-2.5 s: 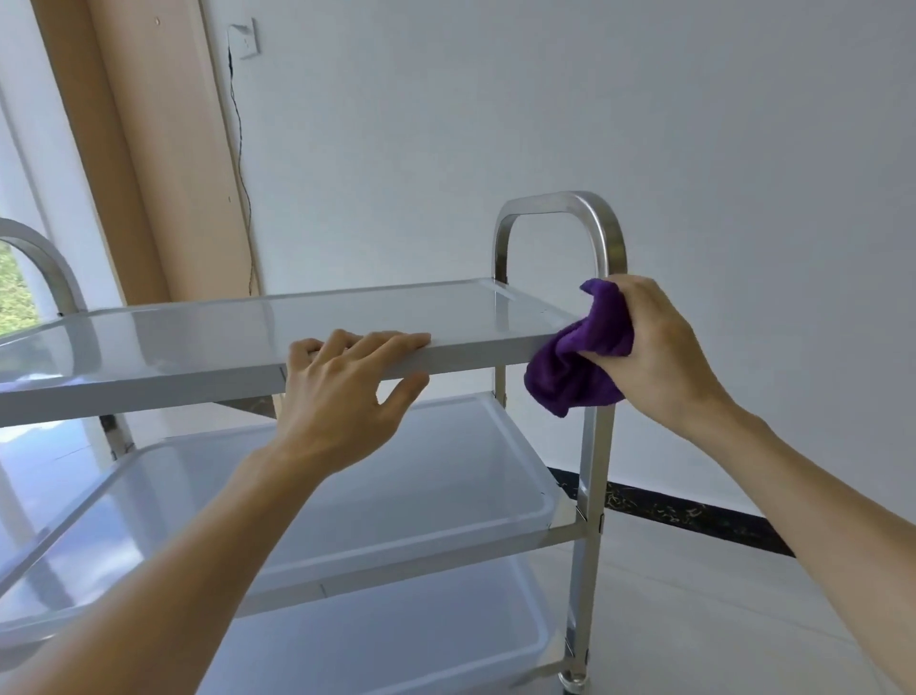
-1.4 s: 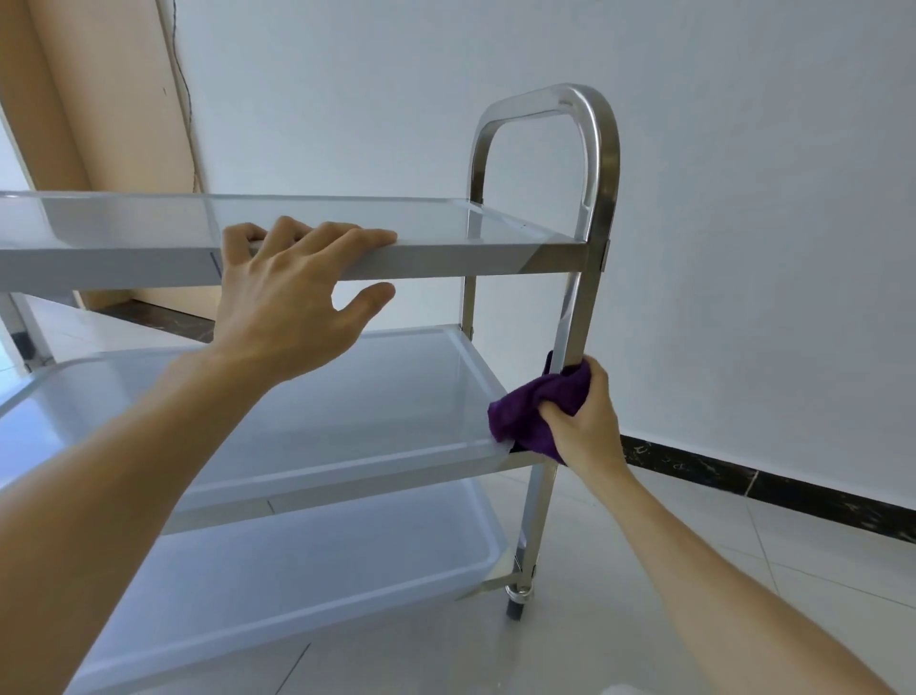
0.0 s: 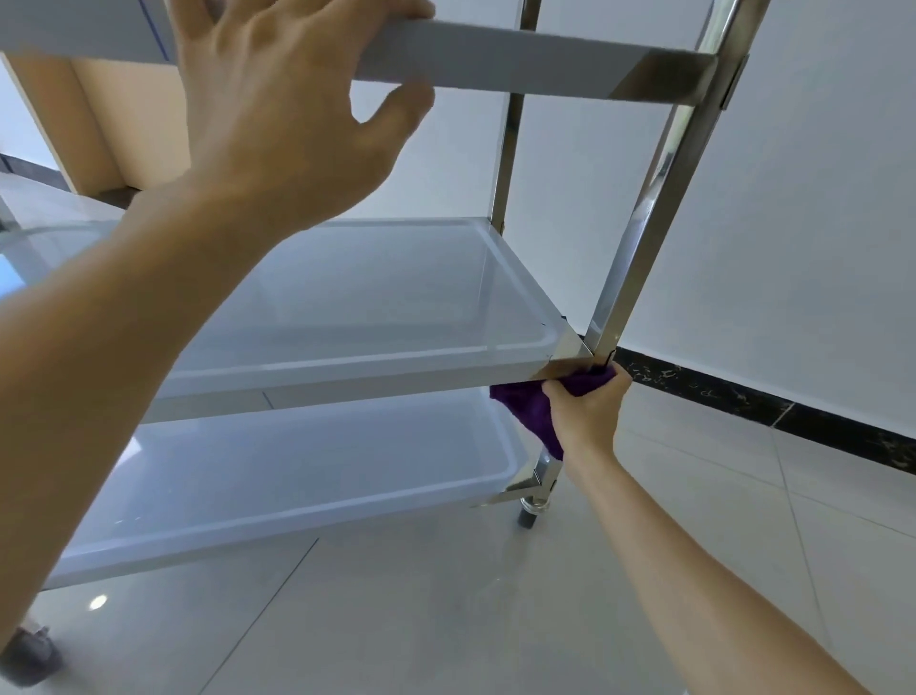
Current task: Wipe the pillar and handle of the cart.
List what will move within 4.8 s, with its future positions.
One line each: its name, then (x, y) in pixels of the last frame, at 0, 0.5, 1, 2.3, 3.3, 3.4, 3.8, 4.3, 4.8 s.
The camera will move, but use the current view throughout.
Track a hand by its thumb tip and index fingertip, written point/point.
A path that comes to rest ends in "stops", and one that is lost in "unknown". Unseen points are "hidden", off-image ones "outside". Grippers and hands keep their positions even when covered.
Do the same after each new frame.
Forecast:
purple towel: hidden hidden hidden (456, 383) (604, 371) (620, 374) (568, 395) (331, 471) (356, 445)

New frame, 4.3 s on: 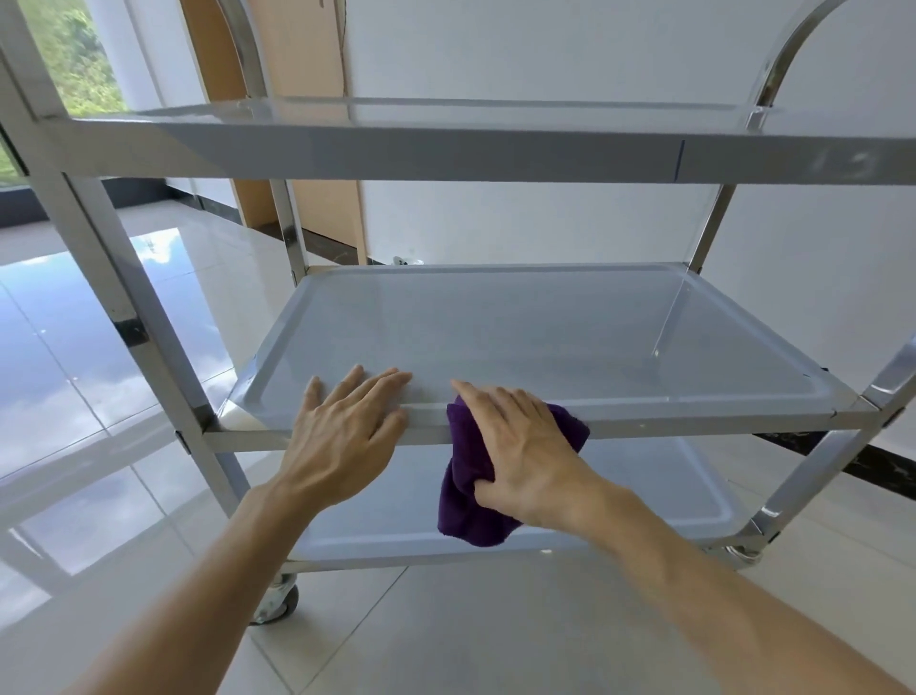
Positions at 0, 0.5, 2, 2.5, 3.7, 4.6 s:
purple towel: (479, 473) (506, 453) (443, 434) (491, 563) (421, 571) (391, 590)
left hand: (397, 399)/(408, 368) (486, 416)/(477, 400) (443, 438)/(430, 392) (488, 545)/(495, 512) (370, 582)/(368, 533) (245, 613)/(259, 591)
right hand: (477, 477)/(457, 381) (558, 378)/(531, 329) (590, 387)/(565, 383) (602, 394)/(573, 388) (590, 557)/(562, 538) (363, 672)/(349, 548)

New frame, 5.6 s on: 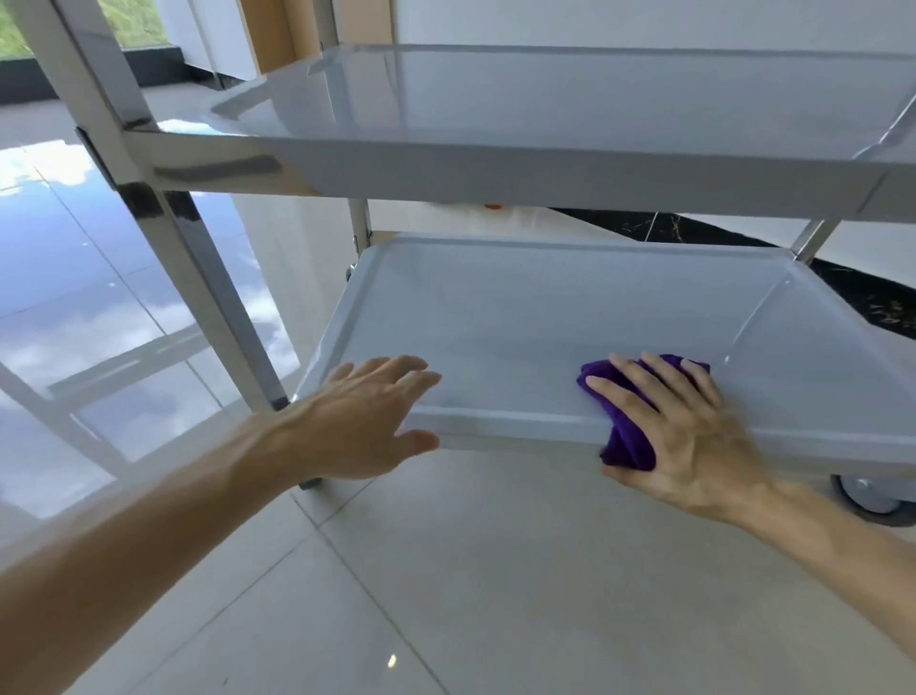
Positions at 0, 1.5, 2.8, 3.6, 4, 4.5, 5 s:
purple towel: (633, 407) (830, 417) (828, 204) hidden hidden outside outside
three-tier steel cart: (615, 122) (615, 122) (615, 122) (615, 122) (649, 55) (724, 49) outside
left hand: (440, 430)/(442, 365) (422, 426)/(428, 376) (708, 23)/(714, 39) unknown
right hand: (602, 472)/(599, 385) (803, 473)/(790, 378) (899, 180)/outside unknown

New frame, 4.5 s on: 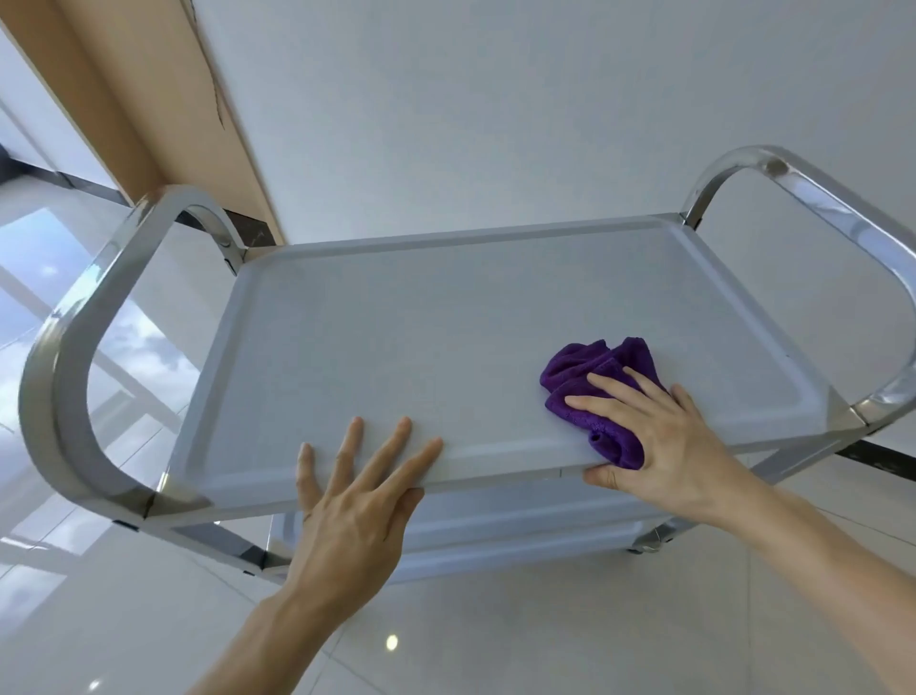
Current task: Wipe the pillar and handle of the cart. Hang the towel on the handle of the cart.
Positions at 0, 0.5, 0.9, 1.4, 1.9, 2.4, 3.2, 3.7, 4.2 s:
purple towel: (601, 390) (619, 338) (629, 283) (635, 251) (623, 238) (624, 236) (552, 83) outside outside
three-tier steel cart: (484, 384) (529, 349) (557, 311) (576, 281) (574, 266) (578, 253) (587, 229) stops
left hand: (414, 487)/(435, 443) (453, 386)/(466, 353) (478, 311)/(494, 285) (495, 256)/(509, 241) (488, 238)/(506, 221) (488, 240)/(506, 221) (505, 107)/(503, 126) outside/(477, 10) outside
right hand: (584, 477)/(571, 394) (591, 405)/(594, 337) (596, 336)/(606, 284) (599, 303)/(612, 257) (584, 284)/(604, 243) (585, 282)/(605, 240) (570, 51)/(565, 94) outside (498, 5)/(497, 37)

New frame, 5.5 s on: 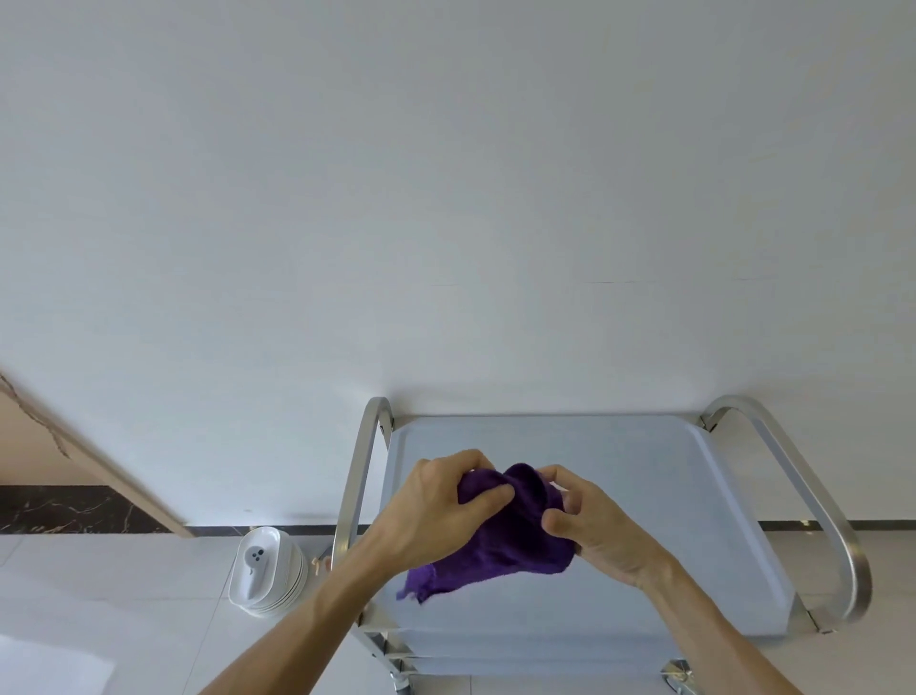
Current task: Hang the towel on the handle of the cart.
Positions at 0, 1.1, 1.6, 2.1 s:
purple towel: (497, 533) (353, 505) (351, 473) (346, 467)
left hand: (507, 484)/(493, 495) (251, 461)/(255, 451) (305, 480)/(313, 469) (335, 479)/(346, 470)
right hand: (530, 515)/(513, 485) (446, 466)/(447, 480) (395, 469)/(392, 458) (362, 505)/(345, 481)

